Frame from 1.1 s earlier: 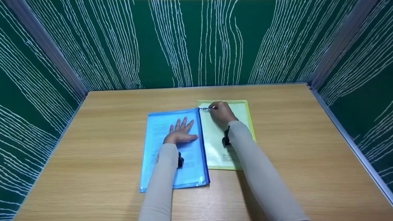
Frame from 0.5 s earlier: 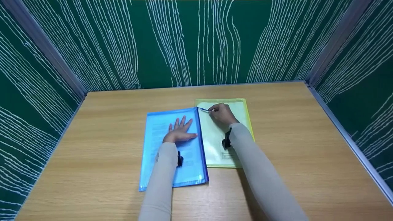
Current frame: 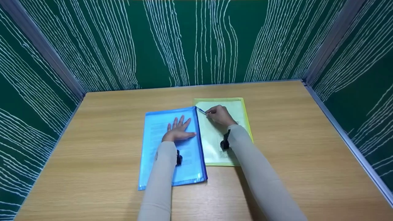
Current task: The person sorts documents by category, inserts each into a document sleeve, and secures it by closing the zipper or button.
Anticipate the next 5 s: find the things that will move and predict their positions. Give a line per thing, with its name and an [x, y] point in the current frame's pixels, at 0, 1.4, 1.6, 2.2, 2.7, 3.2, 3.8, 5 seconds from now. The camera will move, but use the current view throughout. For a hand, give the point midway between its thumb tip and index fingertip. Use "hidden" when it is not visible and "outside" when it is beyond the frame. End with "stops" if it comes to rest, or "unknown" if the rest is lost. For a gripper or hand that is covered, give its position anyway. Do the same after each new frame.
blue zippered document sleeve: [173, 145] [172, 145] [171, 145] [171, 144] [170, 143] [169, 142] stops
right hand: [214, 113] [215, 117] [215, 118] [216, 121] [215, 124] [216, 127] [216, 130] [220, 141]

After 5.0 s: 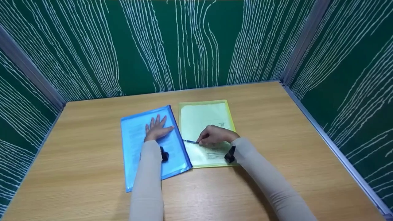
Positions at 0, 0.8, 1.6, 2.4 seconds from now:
right hand: [206, 142] [210, 150] [218, 160] [217, 160]

